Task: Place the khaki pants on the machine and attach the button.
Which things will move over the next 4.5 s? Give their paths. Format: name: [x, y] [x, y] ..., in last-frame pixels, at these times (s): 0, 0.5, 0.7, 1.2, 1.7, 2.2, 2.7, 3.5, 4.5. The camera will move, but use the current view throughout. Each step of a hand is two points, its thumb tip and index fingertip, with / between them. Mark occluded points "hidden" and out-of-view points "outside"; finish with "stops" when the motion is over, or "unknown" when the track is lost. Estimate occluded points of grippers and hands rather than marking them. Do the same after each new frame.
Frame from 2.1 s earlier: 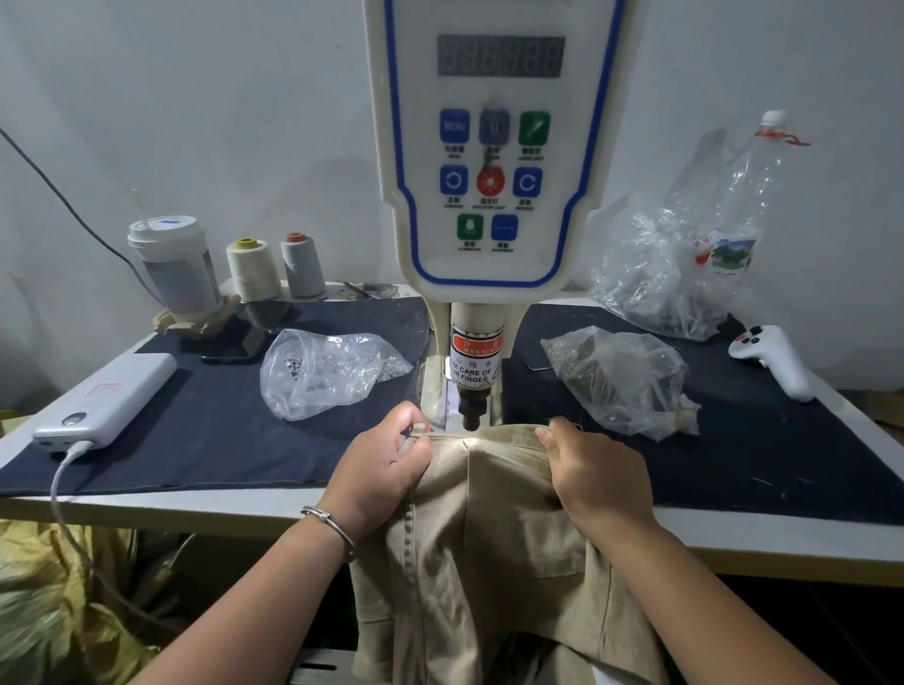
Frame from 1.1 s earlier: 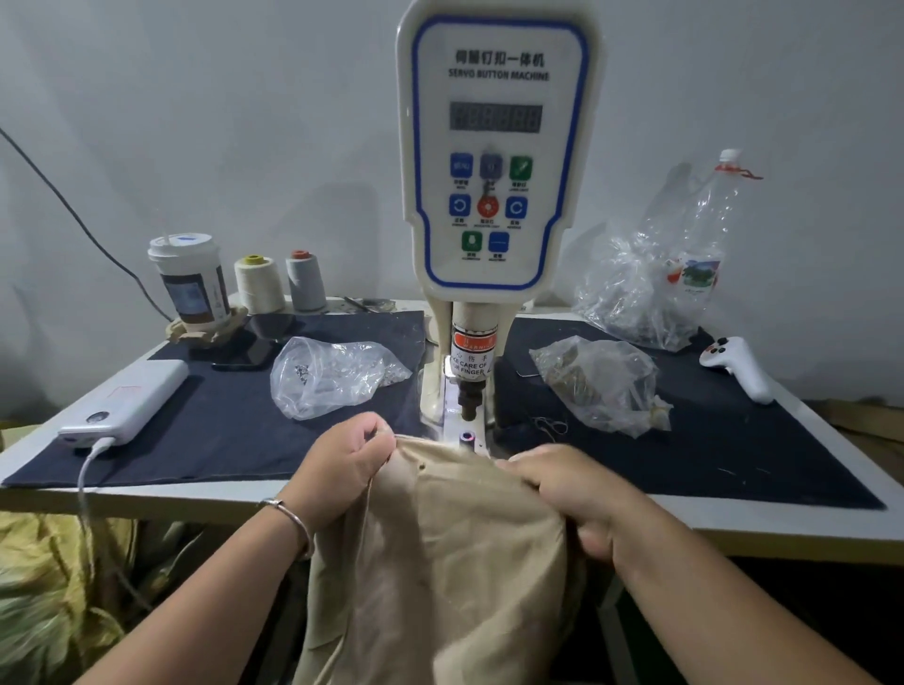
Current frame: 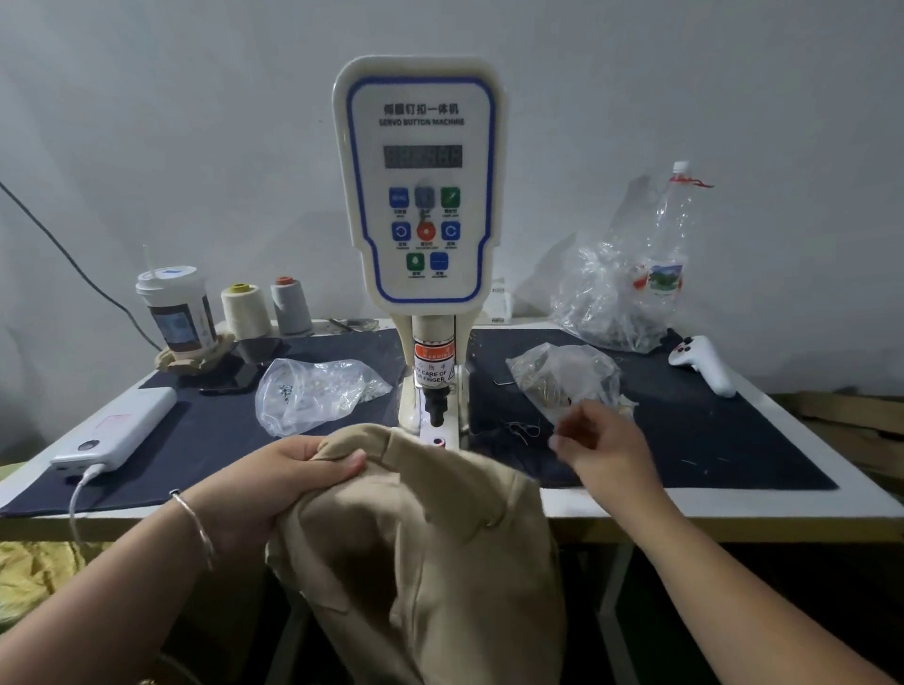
khaki shorts: [431, 551] [322, 532] [332, 534] [330, 526] [329, 528] [332, 529] [335, 532] [337, 542] [335, 548]
small metal rivet cap: hidden hidden hidden hidden hidden hidden hidden [481, 426] [436, 429]
left hand: [372, 459]/[380, 474] [353, 436]/[343, 469] [353, 440]/[346, 473] [356, 436]/[346, 471] [356, 437]/[340, 475] [354, 436]/[340, 474] [354, 437]/[348, 468] stops
right hand: [551, 438]/[560, 437] [572, 402]/[566, 393] [569, 396]/[563, 397] [564, 405]/[564, 394] [557, 396]/[558, 401] [563, 395]/[561, 398] [565, 400]/[568, 404] [483, 418]/[482, 415] [447, 430]/[443, 420]

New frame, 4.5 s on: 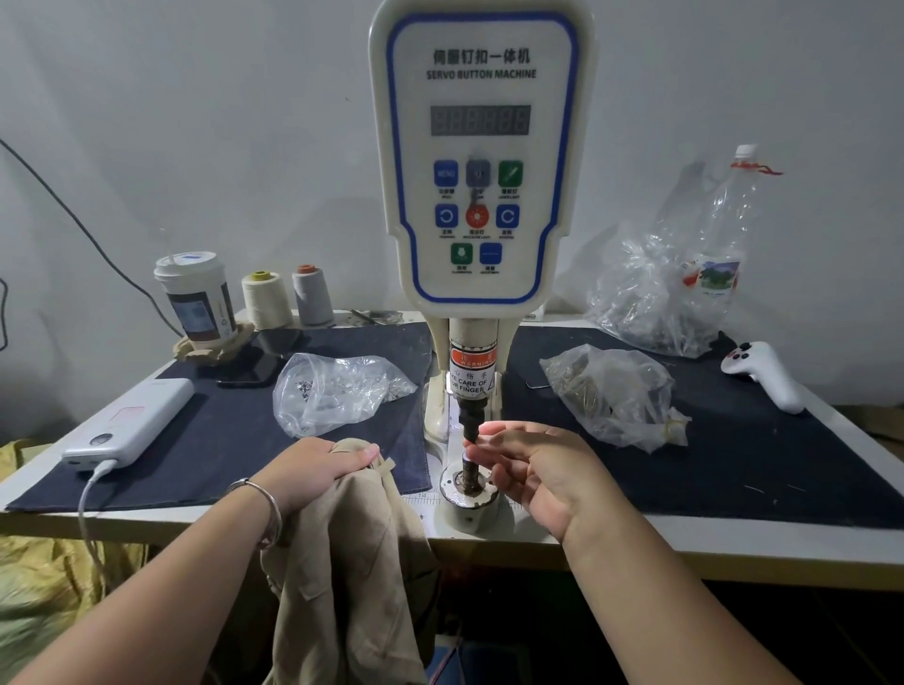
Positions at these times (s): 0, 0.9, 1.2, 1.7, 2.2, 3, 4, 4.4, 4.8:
khaki shorts: [353, 565] [351, 568] [349, 571] [350, 568] [353, 570] [339, 589] [333, 588] [332, 577] [348, 565]
small metal rivet cap: [469, 443] [472, 440] [471, 442] [473, 438] hidden hidden hidden hidden [498, 457]
left hand: [374, 441]/[365, 474] [375, 444]/[367, 475] [376, 445]/[365, 479] [375, 443]/[364, 478] [374, 445]/[365, 475] [352, 461]/[345, 478] [353, 464]/[348, 477] [350, 465]/[343, 483] [353, 462]/[354, 476]
right hand: [481, 444]/[477, 433] [487, 450]/[488, 438] [491, 453]/[493, 440] [488, 449]/[491, 432] [538, 454]/[550, 444] [396, 480]/[387, 458] [399, 483]/[385, 478] [390, 511]/[378, 505] [499, 465]/[495, 457]

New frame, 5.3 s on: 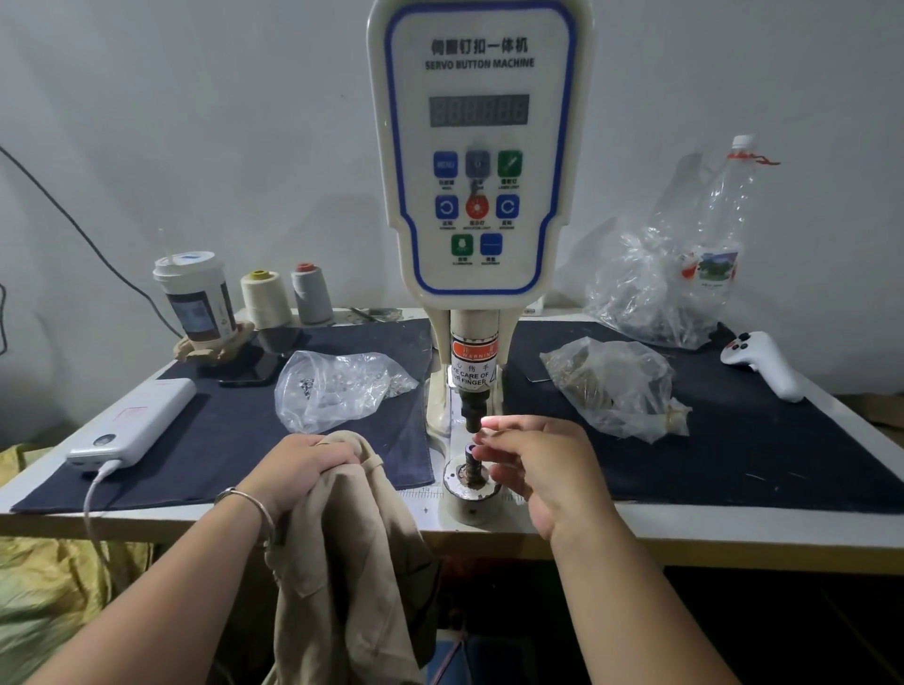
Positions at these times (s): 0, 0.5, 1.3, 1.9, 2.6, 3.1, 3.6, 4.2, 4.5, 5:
khaki shorts: [350, 565] [352, 560] [351, 553] [308, 539] [316, 520] [314, 517] [316, 522] stops
left hand: [355, 457]/[356, 472] [355, 457]/[355, 473] [356, 458]/[350, 476] [351, 453]/[331, 474] [337, 447]/[347, 443] [342, 448]/[346, 440] stops
right hand: [479, 437]/[477, 423] [476, 441]/[474, 421] [490, 434]/[486, 424] [333, 441]/[322, 429] [321, 399]/[327, 363] [329, 400]/[340, 365] [332, 384]/[337, 362] [325, 400]/[336, 364] [323, 399]/[330, 368] [325, 389]/[327, 367]

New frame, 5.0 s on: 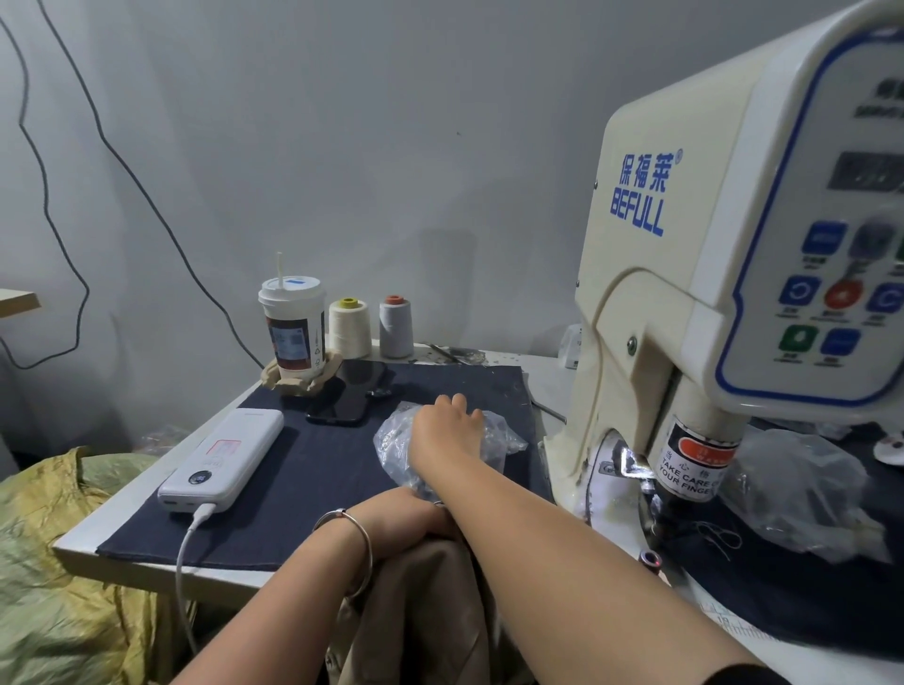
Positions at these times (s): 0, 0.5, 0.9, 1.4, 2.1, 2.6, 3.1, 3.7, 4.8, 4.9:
khaki shorts: [417, 610] [420, 612] [422, 614] [429, 618] [404, 659] outside outside outside outside outside
small silver rivet tack: hidden hidden hidden hidden hidden [772, 589] [686, 570] [685, 574] [796, 653] [796, 653]
left hand: [462, 524]/[460, 503] [460, 522]/[456, 505] [459, 524]/[459, 502] [459, 525]/[459, 504] [446, 524]/[444, 541] [505, 549]/[486, 559] [515, 554]/[484, 560] [502, 547]/[481, 555] outside outside
right hand: [424, 439]/[424, 414] [426, 428]/[421, 415] [422, 434]/[417, 419] [428, 431]/[423, 418] [491, 645]/[501, 662] [734, 570]/[754, 586] [648, 543]/[682, 554] [646, 556]/[691, 570] outside/[642, 682] outside

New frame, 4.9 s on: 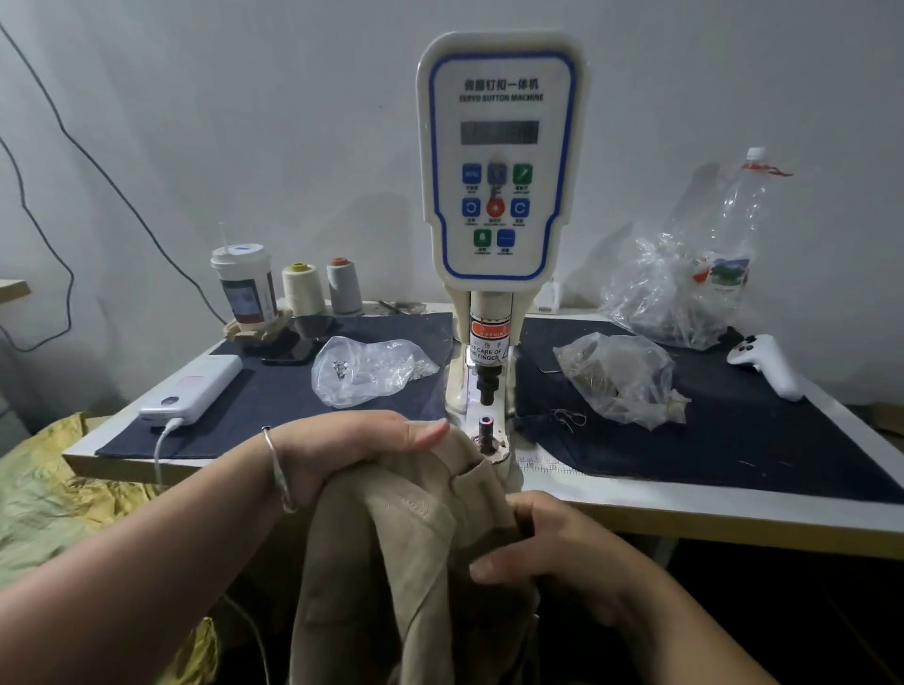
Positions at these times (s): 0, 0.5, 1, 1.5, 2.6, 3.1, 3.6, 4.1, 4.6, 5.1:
khaki shorts: [407, 558] [482, 560] [485, 534] [476, 505] [474, 516] [473, 518] [474, 520] [474, 519] [472, 522] [456, 520]
left hand: [450, 435]/[466, 479] [435, 516]/[447, 516] [461, 443]/[465, 464] [441, 396]/[411, 423] [448, 419]/[417, 445] [452, 415]/[422, 443] [451, 415]/[421, 444] [446, 416]/[423, 443] [446, 417]/[424, 445] [444, 404]/[416, 429]
right hand: [469, 575]/[441, 538] [532, 450]/[512, 458] [521, 417]/[514, 450] [506, 385]/[539, 412] [516, 407]/[533, 428] [521, 405]/[535, 425] [521, 403]/[535, 423] [523, 402]/[537, 422] [522, 402]/[538, 422] [508, 394]/[511, 398]

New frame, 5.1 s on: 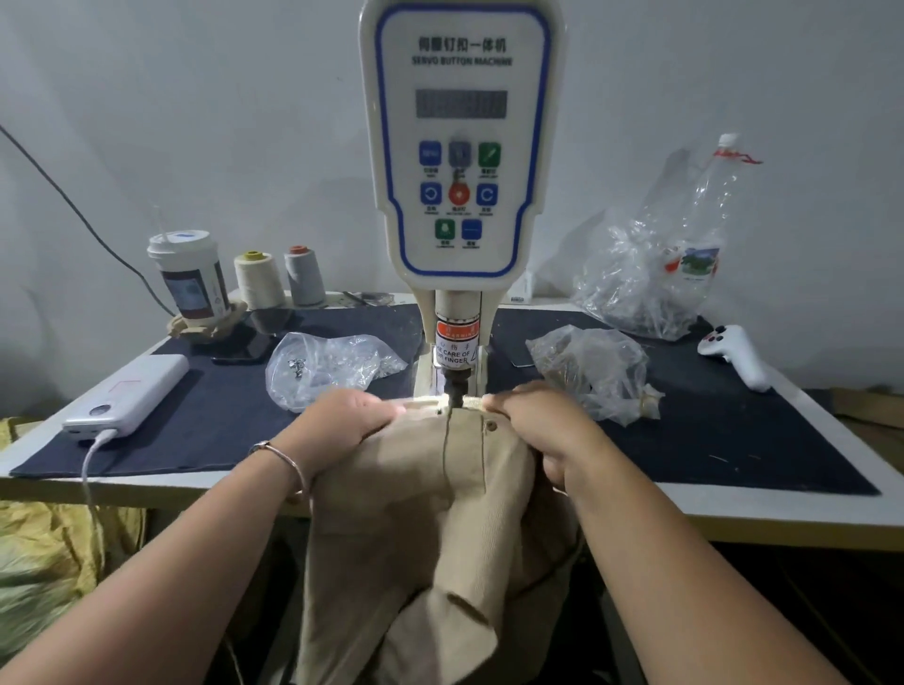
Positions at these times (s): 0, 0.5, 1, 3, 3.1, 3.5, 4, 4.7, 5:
khaki shorts: [424, 534] [416, 612] outside hidden hidden hidden hidden hidden hidden
left hand: [410, 408]/[380, 437] [353, 490]/[352, 466] [393, 507]/[389, 508] unknown
right hand: [479, 395]/[482, 399] [478, 474]/[472, 479] [494, 536]/[469, 516] unknown

